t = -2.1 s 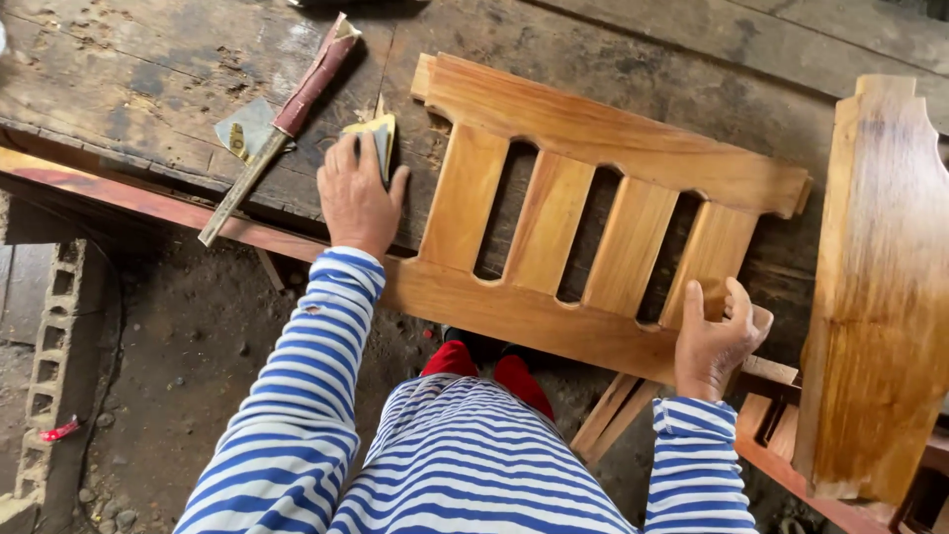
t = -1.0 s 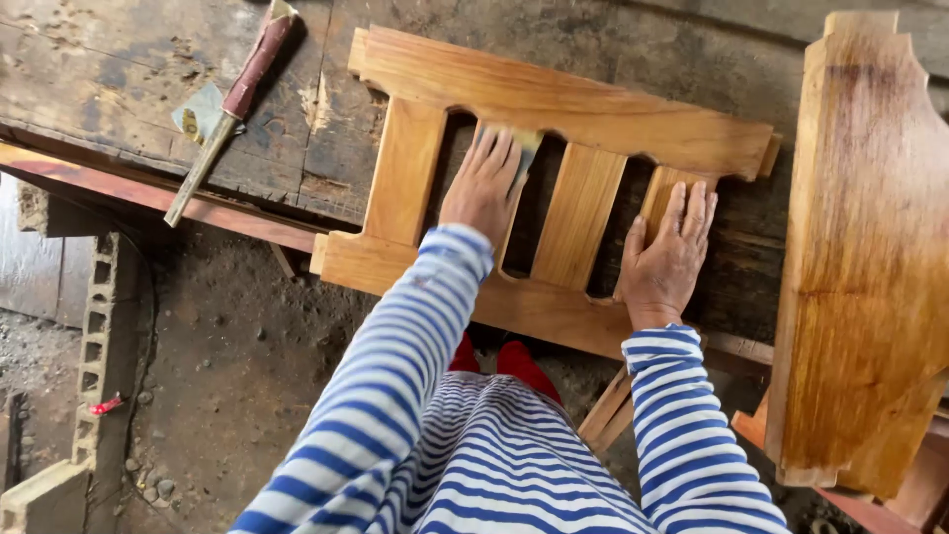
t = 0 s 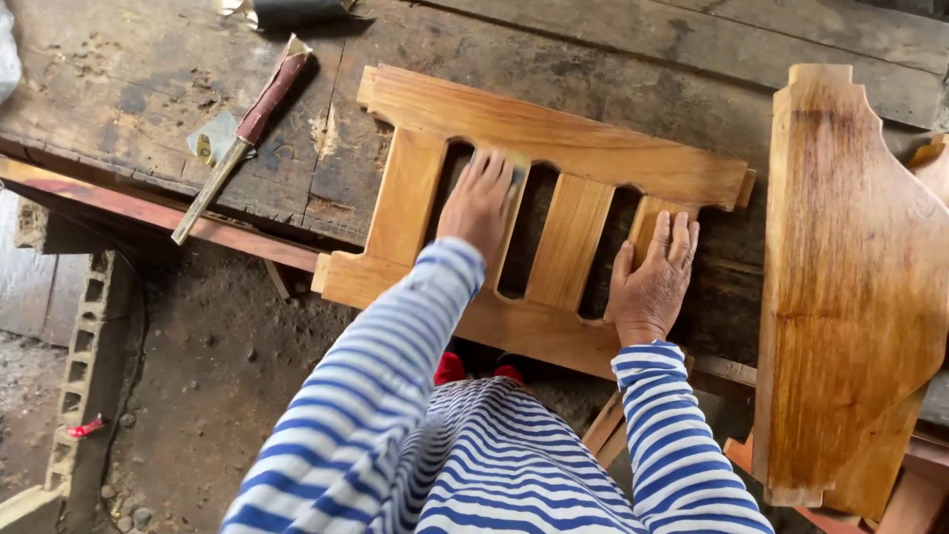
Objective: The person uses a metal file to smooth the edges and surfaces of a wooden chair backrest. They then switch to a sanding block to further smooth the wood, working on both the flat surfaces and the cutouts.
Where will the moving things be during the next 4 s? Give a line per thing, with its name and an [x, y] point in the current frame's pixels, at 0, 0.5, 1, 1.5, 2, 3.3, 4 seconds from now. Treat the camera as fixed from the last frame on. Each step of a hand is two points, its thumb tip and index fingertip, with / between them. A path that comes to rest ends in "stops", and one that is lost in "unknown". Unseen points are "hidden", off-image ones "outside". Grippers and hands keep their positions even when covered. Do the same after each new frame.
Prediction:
yellow and gray sanding block: [501, 171] [481, 268] [536, 288] [366, 278] [505, 316] [520, 315] [461, 297]
left hand: [515, 195]/[510, 169] [491, 286]/[493, 259] [536, 314]/[546, 287] [394, 301]/[392, 277] [508, 339]/[530, 325] [523, 344]/[530, 322] [476, 325]/[477, 300]
right hand: [627, 248]/[664, 216] [627, 247]/[666, 215] [627, 248]/[664, 216] [628, 248]/[665, 219] [676, 273]/[683, 237] [645, 321]/[669, 291] [598, 178]/[653, 137]

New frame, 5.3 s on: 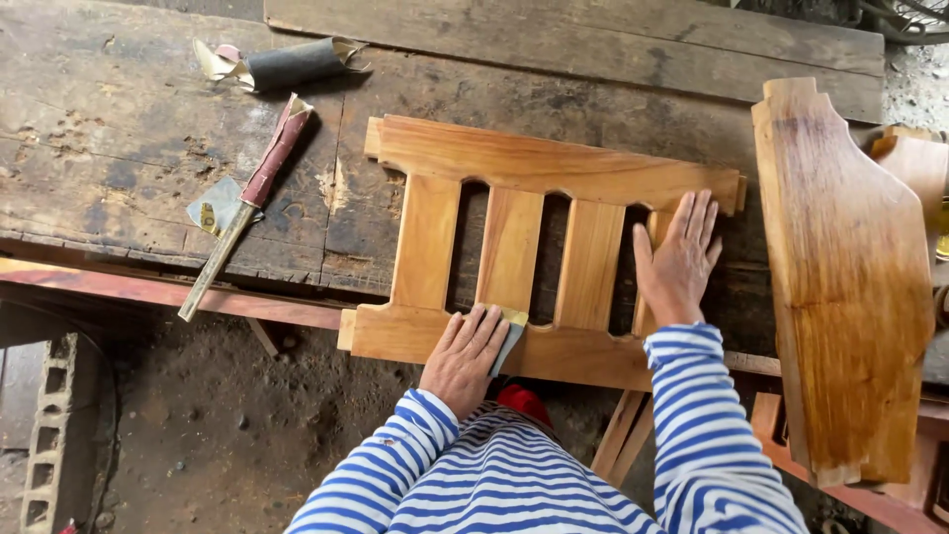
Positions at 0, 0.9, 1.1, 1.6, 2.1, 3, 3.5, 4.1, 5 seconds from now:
yellow and gray sanding block: [498, 332] [517, 241] [525, 203] [599, 244] [605, 334] [651, 320] [657, 310] [558, 164] [624, 171]
left hand: [487, 377]/[508, 321] [510, 288]/[527, 239] [530, 243]/[533, 200] [590, 280]/[611, 240] [614, 358]/[619, 327] [635, 345]/[670, 307] [646, 344]/[671, 302] [557, 187]/[570, 154] [610, 178]/[617, 172]
right hand: [635, 227]/[690, 194] [659, 252]/[696, 224] [662, 254]/[698, 227] [694, 258]/[702, 232] [747, 284]/[737, 271] [705, 349]/[692, 341] stops

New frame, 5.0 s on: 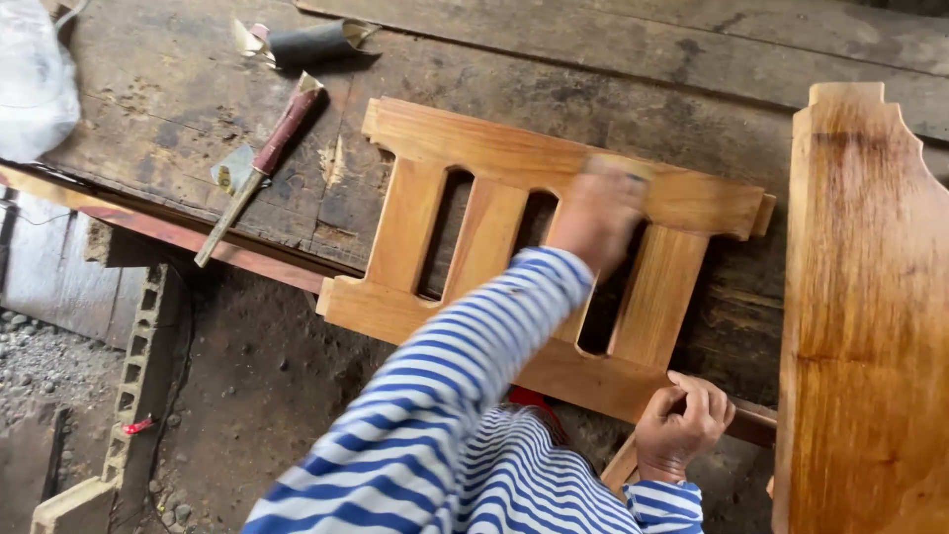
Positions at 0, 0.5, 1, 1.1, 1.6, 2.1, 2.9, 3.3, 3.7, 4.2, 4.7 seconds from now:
yellow and gray sanding block: [617, 179] [418, 130] [744, 220] [743, 214] [375, 147] [579, 382] [591, 372] [615, 369] [337, 280] stops
left hand: [599, 185]/[609, 179] [442, 146]/[453, 128] [753, 257]/[766, 237] [745, 262]/[765, 241] [390, 164]/[388, 151] [574, 417]/[590, 398] [575, 412]/[605, 393] [601, 391]/[630, 379] [356, 305]/[351, 279] stops
right hand: [686, 388]/[672, 376] [684, 389]/[670, 379] [679, 396]/[673, 381] [677, 397]/[672, 383] [683, 397]/[672, 387] [681, 393]/[665, 384] [712, 411]/[727, 399] [706, 420]/[719, 408] [592, 243]/[644, 209] [353, 184]/[385, 131] [564, 169]/[628, 141]

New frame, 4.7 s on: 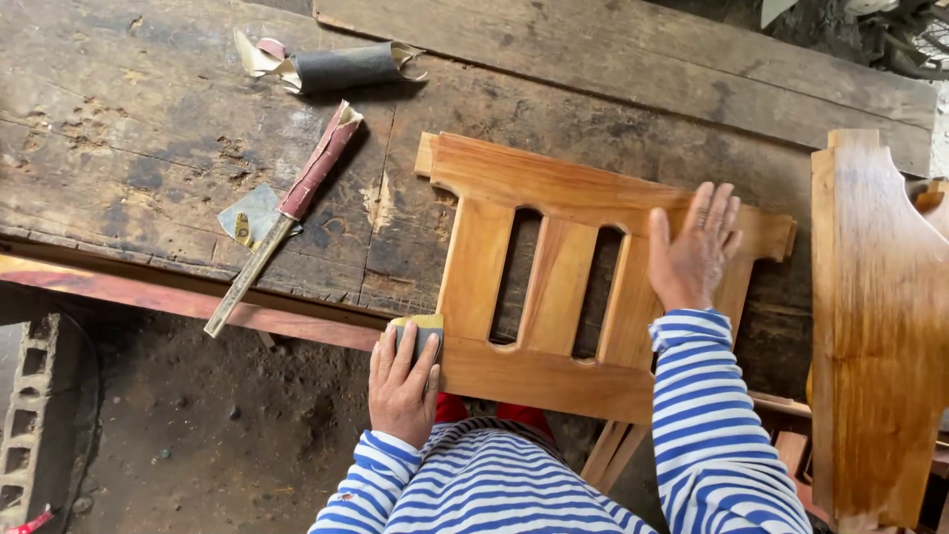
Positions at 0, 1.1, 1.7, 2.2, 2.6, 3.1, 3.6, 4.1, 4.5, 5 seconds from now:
yellow and gray sanding block: [417, 335] [415, 334] [417, 334] [417, 336] [418, 334] [420, 338] [444, 377] [441, 379] [439, 384] [403, 384]
left hand: [434, 367]/[434, 338] [433, 361]/[436, 334] [435, 361]/[437, 335] [434, 363]/[436, 338] [437, 359]/[438, 333] [440, 361]/[439, 334] [466, 397]/[463, 371] [465, 398]/[462, 370] [460, 410]/[460, 382] [405, 412]/[410, 380]
right hand: [654, 210]/[709, 183] [528, 276]/[569, 235] [537, 349]/[568, 316] [599, 343]/[643, 309] [606, 298]/[663, 267] [653, 400]/[693, 366] [700, 256]/[746, 224] [592, 242]/[631, 198] [439, 256]/[465, 196] [439, 330]/[457, 274]

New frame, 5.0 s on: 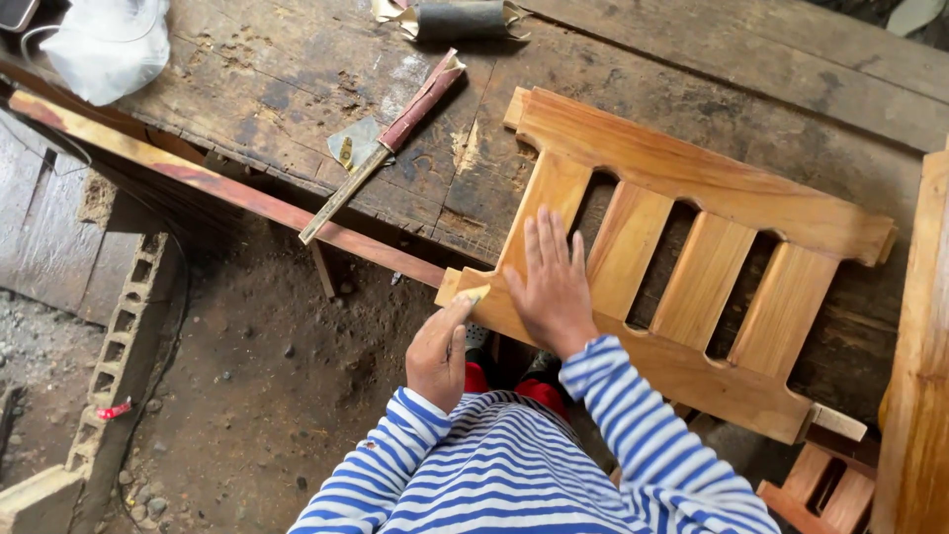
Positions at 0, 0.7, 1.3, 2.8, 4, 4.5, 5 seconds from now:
yellow and gray sanding block: [467, 303] [542, 181] [560, 176] [531, 243] [569, 197] [621, 224] [591, 291]
left hand: [465, 328]/[474, 300] [567, 218]/[570, 187] [582, 212]/[590, 182] [557, 272]/[563, 239] [589, 227]/[595, 198] [636, 261]/[647, 229] [608, 323]/[618, 291]
right hand: [504, 270]/[529, 221] [578, 300]/[615, 263] [585, 294]/[618, 257] [584, 295]/[616, 262] [646, 284]/[687, 254] [676, 282]/[712, 252] [676, 279]/[717, 247]

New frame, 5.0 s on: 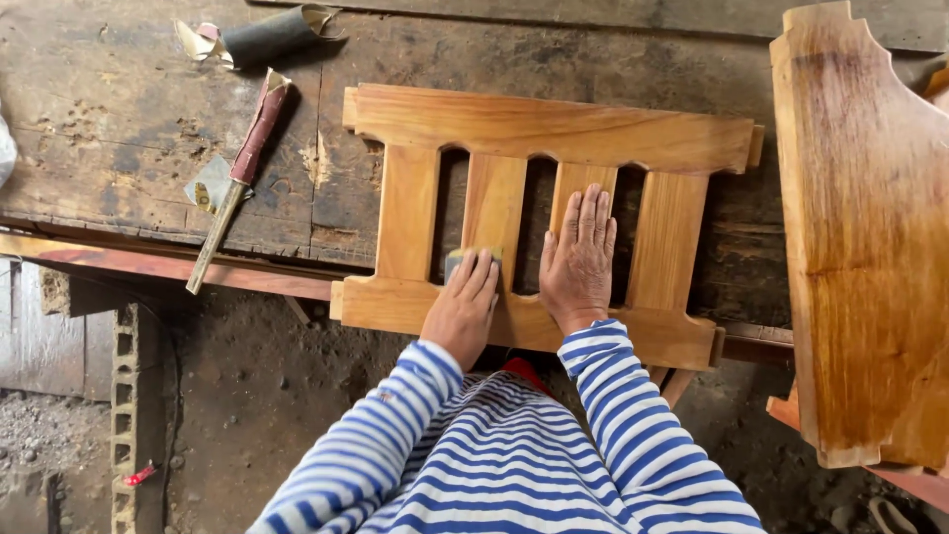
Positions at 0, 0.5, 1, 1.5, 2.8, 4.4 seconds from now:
yellow and gray sanding block: [472, 268] [477, 258] [494, 197] [502, 163] [472, 333] [588, 341]
left hand: [497, 295]/[498, 262] [505, 281]/[504, 247] [527, 226]/[522, 194] [529, 193]/[525, 160] [495, 355]/[492, 328] [590, 373]/[613, 352]
right hand: [547, 237]/[576, 195] [548, 237]/[576, 194] [550, 236]/[578, 194] [551, 236]/[578, 195] [551, 236]/[576, 196] [653, 241]/[653, 199]

